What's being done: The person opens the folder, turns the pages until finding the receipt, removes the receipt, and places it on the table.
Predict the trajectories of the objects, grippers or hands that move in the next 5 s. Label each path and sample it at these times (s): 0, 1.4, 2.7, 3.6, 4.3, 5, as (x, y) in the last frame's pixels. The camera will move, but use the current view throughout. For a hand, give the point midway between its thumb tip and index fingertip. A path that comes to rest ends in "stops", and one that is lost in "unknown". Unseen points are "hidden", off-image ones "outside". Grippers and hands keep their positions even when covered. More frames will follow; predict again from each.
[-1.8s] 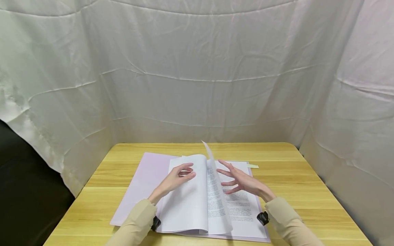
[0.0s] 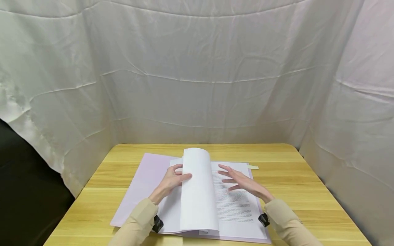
white printed page: (199, 189) (184, 194) stops
left hand: (190, 171) (172, 177) (179, 181) (181, 183) unknown
right hand: (225, 167) (235, 171) (238, 165) (241, 162) stops

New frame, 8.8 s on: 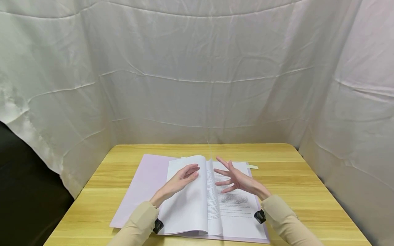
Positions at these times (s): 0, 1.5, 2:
white printed page: (212, 190) (199, 189) (187, 193)
left hand: (200, 169) (188, 170) (175, 174)
right hand: (223, 159) (224, 165) (235, 170)

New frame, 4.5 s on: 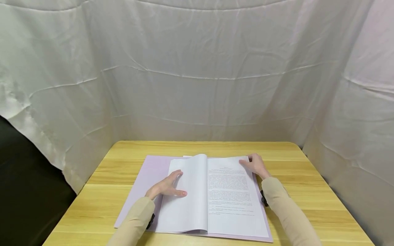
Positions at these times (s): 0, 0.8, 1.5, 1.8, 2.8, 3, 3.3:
white printed page: (233, 194) (233, 192) (231, 190) (228, 190) (220, 191) (218, 190) (217, 188)
left hand: (185, 182) (186, 182) (189, 179) (193, 178) (202, 172) stops
right hand: (243, 163) (240, 163) (243, 162) (239, 161) (225, 168) (223, 170) (221, 171)

